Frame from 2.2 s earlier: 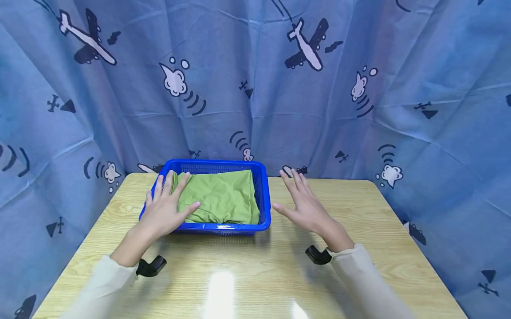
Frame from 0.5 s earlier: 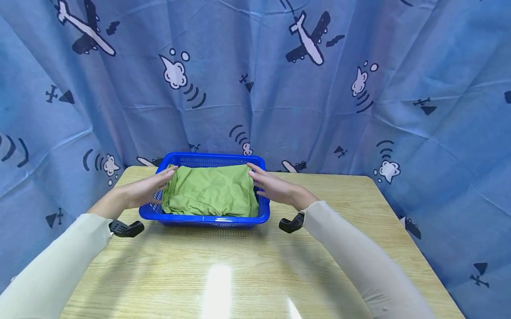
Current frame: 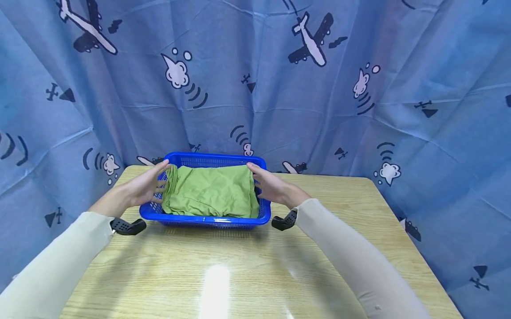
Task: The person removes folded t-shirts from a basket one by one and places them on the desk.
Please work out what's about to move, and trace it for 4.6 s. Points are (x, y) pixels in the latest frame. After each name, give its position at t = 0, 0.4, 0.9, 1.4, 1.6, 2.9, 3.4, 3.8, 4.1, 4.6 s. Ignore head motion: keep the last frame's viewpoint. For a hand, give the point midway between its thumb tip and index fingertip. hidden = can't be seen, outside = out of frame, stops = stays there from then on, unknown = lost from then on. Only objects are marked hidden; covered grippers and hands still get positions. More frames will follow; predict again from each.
left hand: (180, 162) (182, 165) (182, 165) (185, 166) (189, 169) (194, 174) (196, 185) (195, 180) (198, 184) (194, 181)
right hand: (258, 164) (259, 163) (261, 162) (260, 163) (258, 164) (247, 176) (242, 178) (244, 180) stops

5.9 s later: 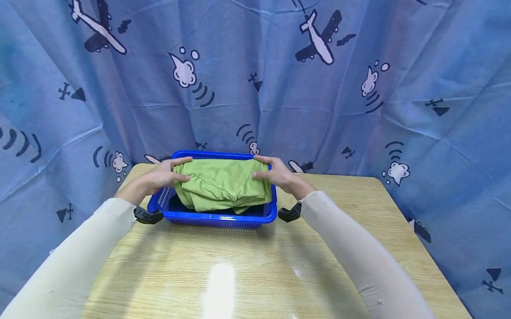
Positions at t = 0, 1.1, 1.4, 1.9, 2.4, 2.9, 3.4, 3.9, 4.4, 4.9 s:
light green folded t-shirt: (222, 183) (230, 189) (229, 188) (229, 189) (230, 182) (233, 170) (246, 159) (266, 149) (283, 145) (299, 151)
left hand: (201, 167) (219, 186) (220, 184) (215, 183) (211, 172) (214, 159) (225, 146) (244, 133) (262, 130) (278, 136)
right hand: (262, 165) (261, 171) (260, 172) (263, 169) (267, 160) (273, 147) (288, 132) (309, 121) (325, 119) (337, 126)

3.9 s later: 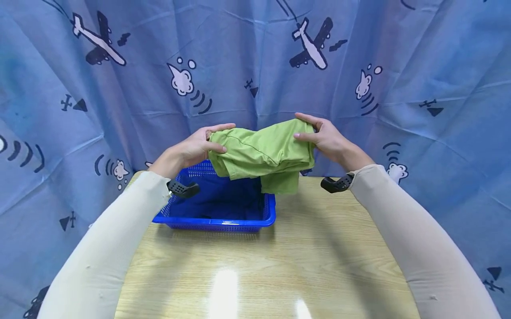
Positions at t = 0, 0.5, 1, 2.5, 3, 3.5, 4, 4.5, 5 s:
light green folded t-shirt: (262, 152) (280, 148) (296, 154) (317, 171) (317, 181) (316, 187) (315, 192) (316, 197) (314, 199)
left hand: (240, 138) (257, 134) (274, 140) (302, 158) (303, 167) (299, 172) (303, 173) (302, 177) (298, 179)
right hand: (303, 125) (319, 122) (332, 129) (348, 150) (347, 163) (345, 172) (348, 176) (347, 187) (344, 196)

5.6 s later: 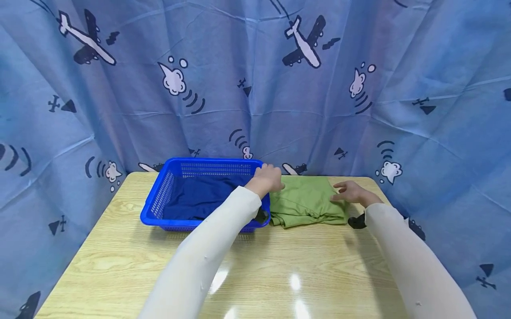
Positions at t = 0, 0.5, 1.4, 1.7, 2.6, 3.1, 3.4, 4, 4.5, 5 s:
left hand: (290, 181) (286, 177) (258, 185) (246, 187) (207, 189) (196, 188) (196, 193) (192, 194) (197, 198) (199, 197)
right hand: (340, 191) (334, 180) (294, 184) (282, 187) (250, 187) (244, 189) (244, 187) (249, 177) (248, 177) (238, 176)

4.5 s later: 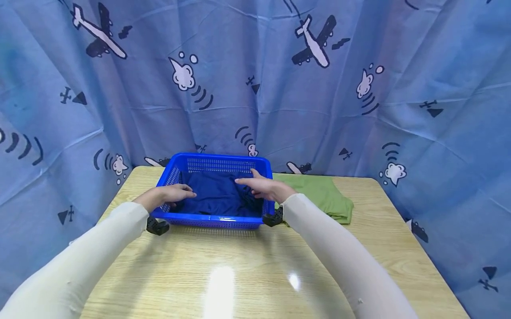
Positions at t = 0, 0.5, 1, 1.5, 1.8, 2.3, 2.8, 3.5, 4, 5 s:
left hand: (203, 193) (205, 192) (201, 185) (196, 183) (197, 185) (199, 180) (203, 178) (211, 196) (208, 192) (201, 177)
right hand: (254, 174) (244, 174) (249, 175) (252, 177) (248, 175) (246, 183) (244, 188) (243, 196) (252, 194) (253, 178)

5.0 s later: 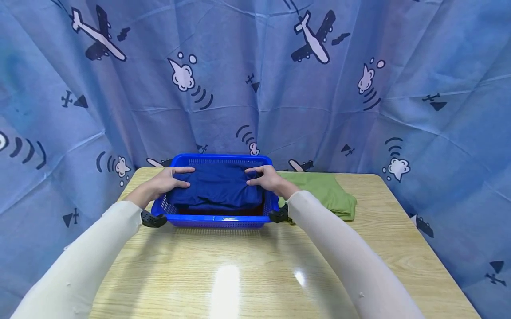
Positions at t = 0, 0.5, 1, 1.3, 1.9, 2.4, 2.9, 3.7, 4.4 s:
navy blue folded t-shirt: (218, 186) (218, 181) (218, 176) (220, 173) (236, 168) (250, 167) (265, 168) (286, 174) (303, 177)
left hand: (202, 177) (200, 174) (201, 167) (203, 164) (216, 160) (228, 159) (243, 161) (264, 167) (280, 170)
right hand: (254, 177) (257, 173) (261, 167) (265, 163) (281, 158) (294, 156) (308, 158) (328, 164) (342, 168)

